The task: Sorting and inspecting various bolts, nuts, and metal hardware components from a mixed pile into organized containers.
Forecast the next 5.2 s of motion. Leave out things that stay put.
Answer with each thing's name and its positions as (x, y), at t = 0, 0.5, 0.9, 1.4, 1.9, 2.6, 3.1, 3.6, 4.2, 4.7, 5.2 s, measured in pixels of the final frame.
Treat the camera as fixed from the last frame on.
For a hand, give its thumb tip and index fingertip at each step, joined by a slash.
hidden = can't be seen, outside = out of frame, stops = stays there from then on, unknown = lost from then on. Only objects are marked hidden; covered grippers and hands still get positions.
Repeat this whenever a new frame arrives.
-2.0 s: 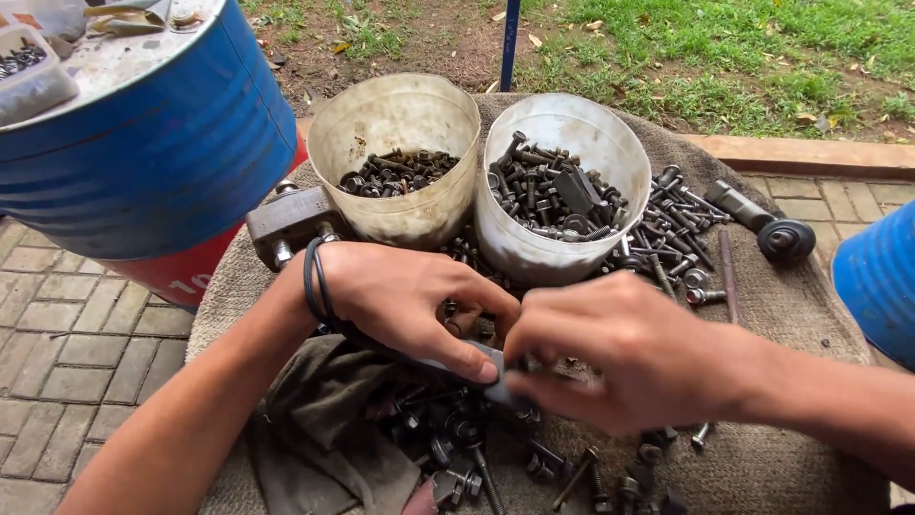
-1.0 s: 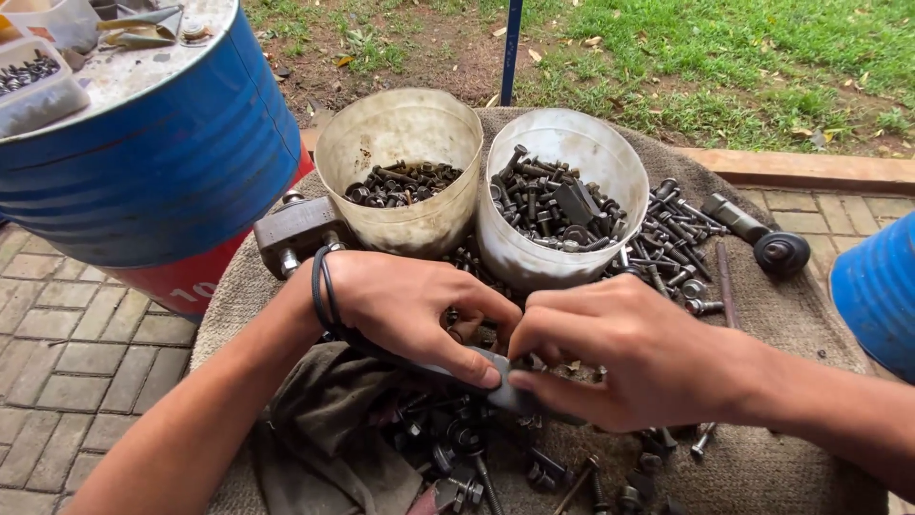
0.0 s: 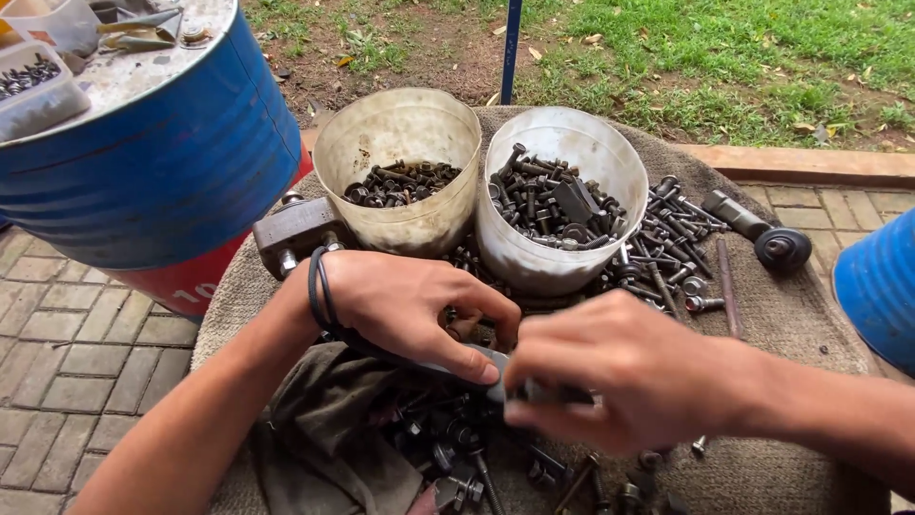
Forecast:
dark wire brush with grey sandpaper piece: (465, 369) (466, 372) (462, 376) (463, 377) (464, 381) (478, 378) hidden hidden (490, 382) (489, 373) (493, 354)
white plastic tub of bolts: (562, 202) (562, 202) (562, 202) (562, 202) (562, 202) (571, 146) (571, 145) (587, 248) (594, 211) (599, 200) (607, 157)
left hand: (485, 377)/(496, 361) (483, 381)/(496, 360) (477, 382)/(494, 363) (477, 383)/(494, 364) (477, 390)/(501, 369) (478, 381)/(496, 307) (475, 325)/(537, 256) (486, 358)/(520, 348) (456, 349)/(533, 336) (475, 394)/(525, 330) (475, 378)/(535, 290)
right hand: (518, 405)/(529, 396) (514, 407)/(528, 399) (507, 390)/(517, 381) (513, 390)/(525, 385) (527, 388)/(540, 386) (562, 302)/(570, 270) (576, 303)/(595, 306) (595, 409)/(571, 373) (597, 381)/(595, 370) (581, 388)/(594, 368) (571, 351)/(608, 338)

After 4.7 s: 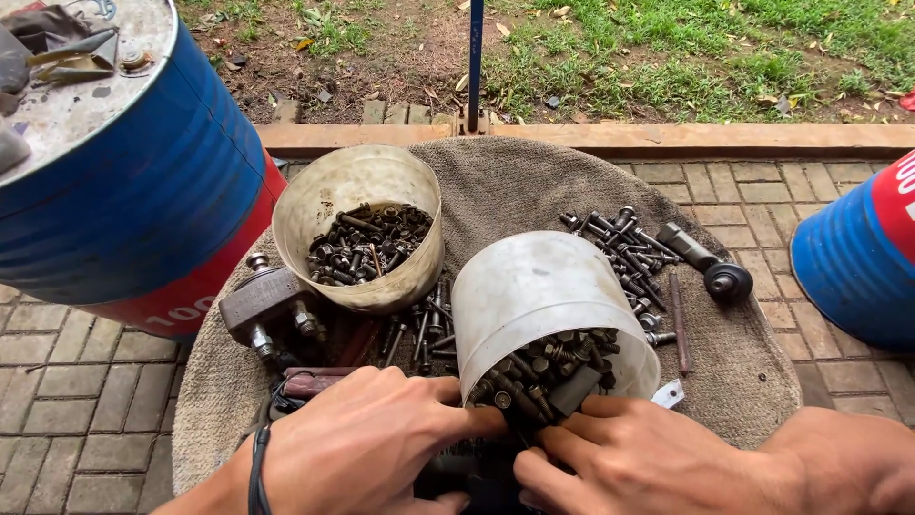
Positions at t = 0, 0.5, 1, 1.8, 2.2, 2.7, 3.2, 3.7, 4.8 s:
dark wire brush with grey sandpaper piece: (460, 475) (461, 468) (464, 477) (460, 452) (462, 459) (464, 461) (464, 474) (464, 480) (462, 488)
white plastic tub of bolts: (549, 335) (552, 315) (553, 321) (536, 283) (535, 279) (530, 279) (538, 289) stops
left hand: (448, 499)/(491, 427) (446, 494)/(498, 398) (451, 505)/(499, 401) (450, 474)/(483, 378) (451, 483)/(490, 374) (449, 486)/(487, 373) (451, 497)/(491, 385) (447, 504)/(495, 390) (447, 510)/(500, 393)
right hand: (540, 482)/(551, 463) (528, 465)/(559, 452) (533, 484)/(559, 467) (565, 455)/(571, 426) (571, 451)/(573, 424) (567, 406)/(551, 387) (557, 425)/(543, 393) (551, 414)/(511, 313) (569, 427)/(554, 390)

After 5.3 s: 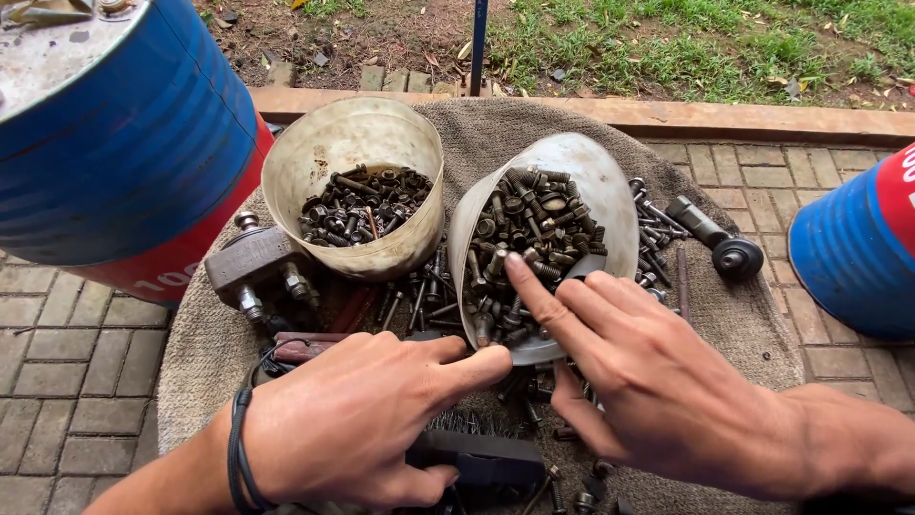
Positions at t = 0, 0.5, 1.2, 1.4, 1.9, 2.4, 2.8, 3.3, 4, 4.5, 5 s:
white plastic tub of bolts: (542, 248) (542, 249) (543, 252) (542, 253) (544, 255) (545, 253) (547, 253) (547, 275) (545, 282) stops
left hand: (440, 475)/(490, 365) (442, 475)/(491, 367) (441, 482)/(492, 372) (438, 483)/(490, 377) (439, 483)/(495, 369) (441, 482)/(492, 374) (442, 480)/(496, 363) (444, 420)/(486, 380) (437, 424)/(487, 389) (441, 425)/(484, 391) (443, 420)/(492, 387)
right hand: (563, 367)/(514, 255) (572, 360)/(568, 323) (582, 390)/(550, 316) (577, 402)/(541, 318) (574, 404)/(538, 327) (578, 385)/(557, 340) (578, 386)/(562, 341) (583, 423)/(559, 359) (545, 396)/(541, 311) (521, 433)/(521, 328) (542, 402)/(555, 356)

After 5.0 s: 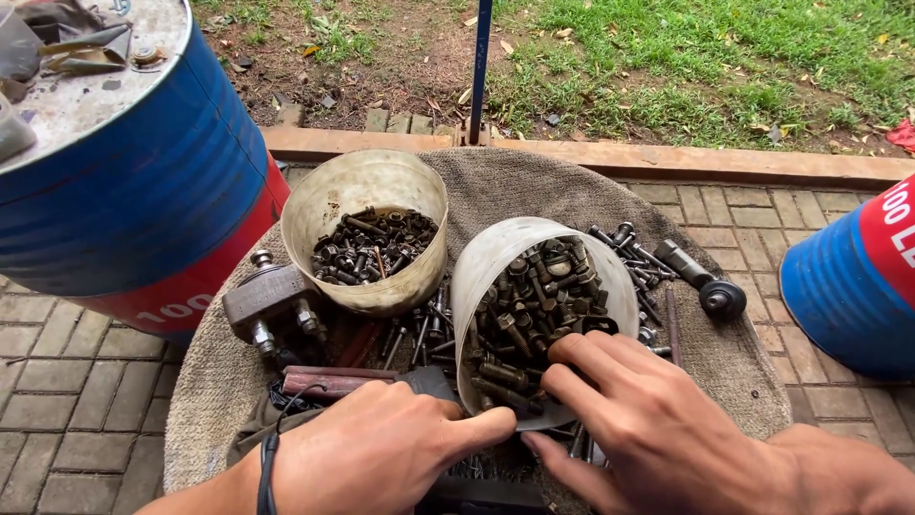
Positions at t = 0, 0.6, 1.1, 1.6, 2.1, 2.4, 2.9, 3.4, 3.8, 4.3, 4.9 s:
left hand: (441, 454)/(489, 421) (444, 476)/(495, 421) (440, 513)/(493, 423) outside/(493, 423) outside/(494, 419) outside/(495, 420) outside/(492, 418) (433, 457)/(487, 419) (441, 502)/(487, 418) outside/(495, 411) outside/(492, 415)
right hand: (537, 436)/(549, 391) (549, 411)/(550, 357) (574, 377)/(558, 332) (586, 377)/(535, 338) (566, 373)/(543, 362) (548, 387)/(535, 369) (531, 375)/(510, 345) (535, 381)/(532, 354) (542, 362)/(523, 337) (547, 360)/(520, 318) (517, 381)/(510, 317)

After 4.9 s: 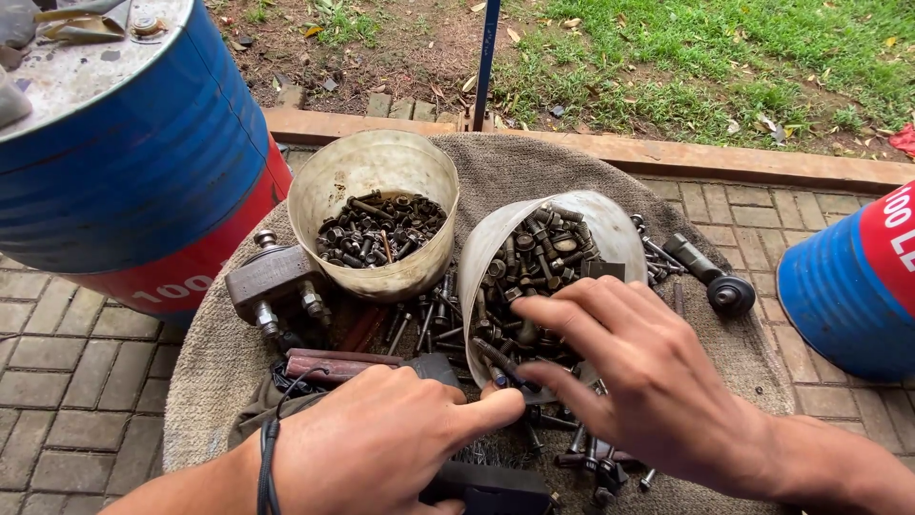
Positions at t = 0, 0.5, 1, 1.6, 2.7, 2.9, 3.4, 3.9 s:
dark wire brush with grey sandpaper piece: (466, 484) (465, 479) (466, 478) (466, 481) (463, 480) (463, 480) (466, 461) (449, 458)
white plastic tub of bolts: (550, 293) (549, 298) (550, 292) (548, 289) (544, 285) (547, 283) (547, 258) (531, 241)
left hand: (444, 501)/(499, 401) (452, 486)/(487, 412) (451, 499)/(495, 405) (448, 498)/(493, 405) (446, 501)/(495, 401) (445, 501)/(496, 398) (449, 488)/(510, 359) (433, 472)/(480, 311)
right hand: (527, 368)/(523, 302) (538, 346)/(539, 314) (524, 358)/(535, 318) (526, 387)/(530, 311) (545, 348)/(530, 326) (538, 353)/(527, 336) (525, 362)/(522, 336) (521, 352)/(530, 302)

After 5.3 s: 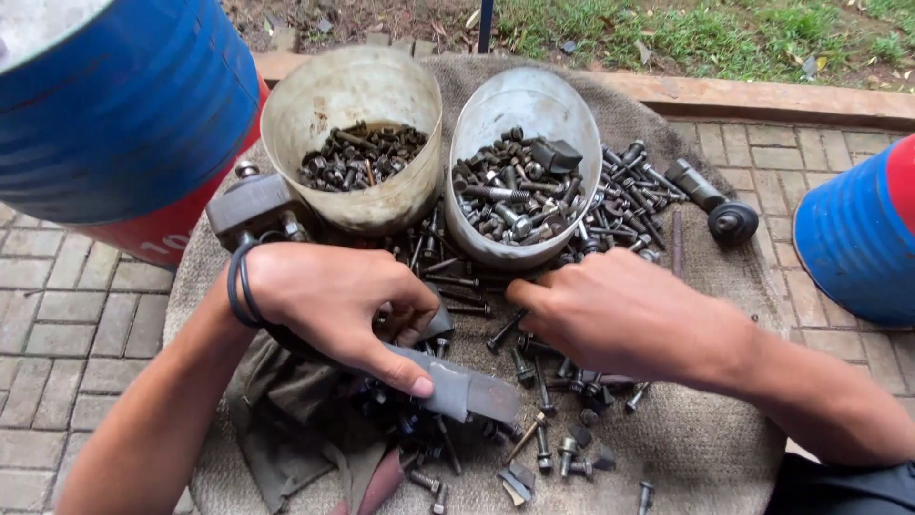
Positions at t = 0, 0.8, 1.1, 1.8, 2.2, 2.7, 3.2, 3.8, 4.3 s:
dark wire brush with grey sandpaper piece: (423, 381) (457, 379) (453, 370) (457, 367) (457, 368) (451, 365) (459, 360) (454, 358) (456, 354)
silver utility knife blade: (699, 306) (699, 306) (699, 306) (656, 327) (656, 335) (703, 305) (689, 302) hidden hidden
left hand: (418, 391)/(379, 346) (455, 383)/(404, 354) (453, 373)/(401, 346) (460, 370)/(407, 340) (459, 371)/(406, 341) (452, 365)/(397, 335) (458, 362)/(407, 327) (457, 361)/(395, 327) (456, 354)/(396, 326)
right hand: (536, 327)/(549, 305) (565, 360)/(545, 316) (613, 397)/(584, 329) (687, 339)/(670, 295) (678, 341)/(667, 317) (701, 328)/(703, 296) (670, 377)/(652, 345) (626, 371)/(642, 357) (626, 362)/(628, 356)

